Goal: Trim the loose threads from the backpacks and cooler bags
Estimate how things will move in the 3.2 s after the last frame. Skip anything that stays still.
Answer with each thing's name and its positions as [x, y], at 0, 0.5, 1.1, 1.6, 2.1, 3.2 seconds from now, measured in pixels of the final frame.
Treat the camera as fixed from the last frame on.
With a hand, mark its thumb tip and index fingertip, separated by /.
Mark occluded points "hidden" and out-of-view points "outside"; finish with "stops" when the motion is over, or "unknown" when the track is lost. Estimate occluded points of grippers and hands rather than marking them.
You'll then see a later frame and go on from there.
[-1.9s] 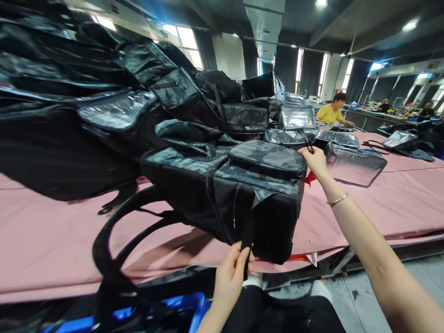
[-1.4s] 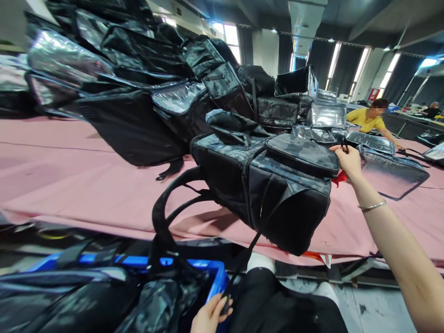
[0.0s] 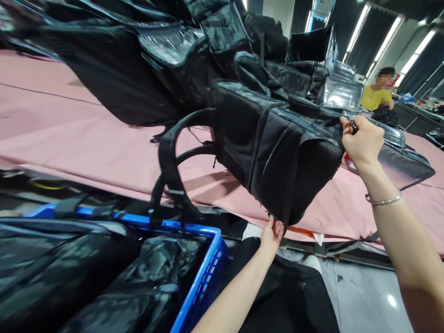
camouflage cooler backpack: [274, 157] [307, 179] [314, 181] [321, 185] [317, 181] [313, 180]
thread snips with red cloth: [352, 126] [377, 188] [382, 201] [383, 194] [381, 236] [302, 262]
left hand: [274, 215]/[278, 219] [264, 194]/[261, 193] [231, 178]/[235, 171] [49, 238]/[65, 220] [273, 251]/[274, 258] [289, 263]/[290, 275]
right hand: [344, 121]/[344, 130] [374, 180]/[373, 190] [376, 195]/[371, 200] [376, 190]/[374, 195] [367, 232]/[368, 234] [305, 265]/[300, 260]

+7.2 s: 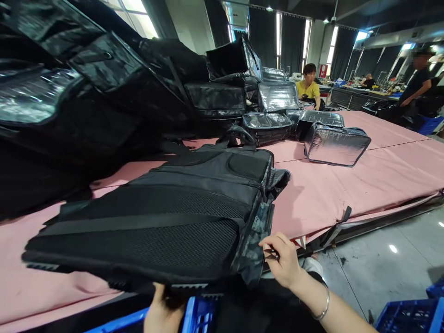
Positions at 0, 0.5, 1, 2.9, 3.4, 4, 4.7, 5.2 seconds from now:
camouflage cooler backpack: [166, 217] [202, 224] [233, 250] [238, 251] [251, 244] [269, 241] [262, 245] [252, 251]
thread snips with red cloth: [273, 253] hidden hidden [316, 231] [325, 204] [337, 197] [332, 175] [195, 312]
left hand: [159, 273]/[169, 265] [193, 271]/[189, 232] [227, 289]/[228, 257] [113, 254]/[119, 256] [138, 278]/[140, 290] [130, 318]/[142, 304] [176, 328]/[184, 323] [173, 332]/[182, 328]

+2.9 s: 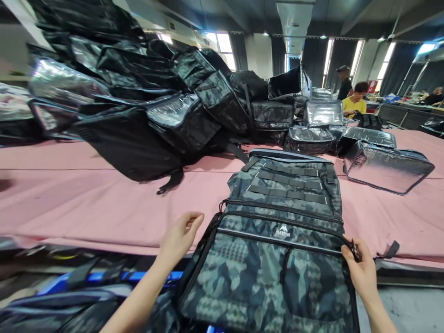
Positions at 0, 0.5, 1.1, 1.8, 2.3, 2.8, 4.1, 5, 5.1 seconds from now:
camouflage cooler backpack: [277, 245] [290, 242] [307, 245] [304, 245] [297, 246] [292, 243] [296, 242] [293, 245] [293, 245]
thread snips with red cloth: [355, 252] [368, 226] [384, 222] [380, 196] [250, 280] [239, 284] [340, 254] [320, 257] [320, 258]
left hand: [204, 217]/[203, 220] [213, 239]/[211, 249] [211, 265]/[215, 259] [233, 288]/[237, 287] [230, 291]/[235, 290] [230, 291]/[234, 292] [221, 303]/[227, 293] [226, 302]/[234, 300] [224, 301]/[231, 302]
right hand: [343, 247]/[344, 240] [354, 224]/[357, 225] [370, 224]/[374, 222] [363, 201]/[373, 194] [248, 286]/[250, 276] [240, 288]/[244, 285] [342, 257]/[341, 250] [320, 264]/[319, 255] [320, 264]/[320, 254]

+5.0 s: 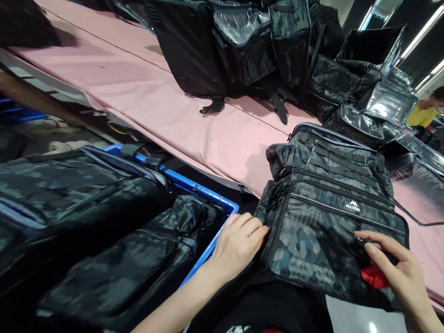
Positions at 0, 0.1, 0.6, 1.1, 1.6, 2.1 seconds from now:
thread snips with red cloth: [362, 240] [361, 241] [345, 239] [283, 235] [269, 228] [278, 222]
left hand: [263, 230]/[268, 231] [261, 228]/[265, 232] [261, 230]/[266, 228] [257, 230]/[259, 233] [258, 231]/[260, 232] [239, 225]/[242, 231]
right hand: [365, 246]/[359, 238] [365, 246]/[358, 238] [348, 246]/[343, 236] [286, 240]/[282, 231] [273, 232]/[275, 233] [283, 226]/[281, 222]

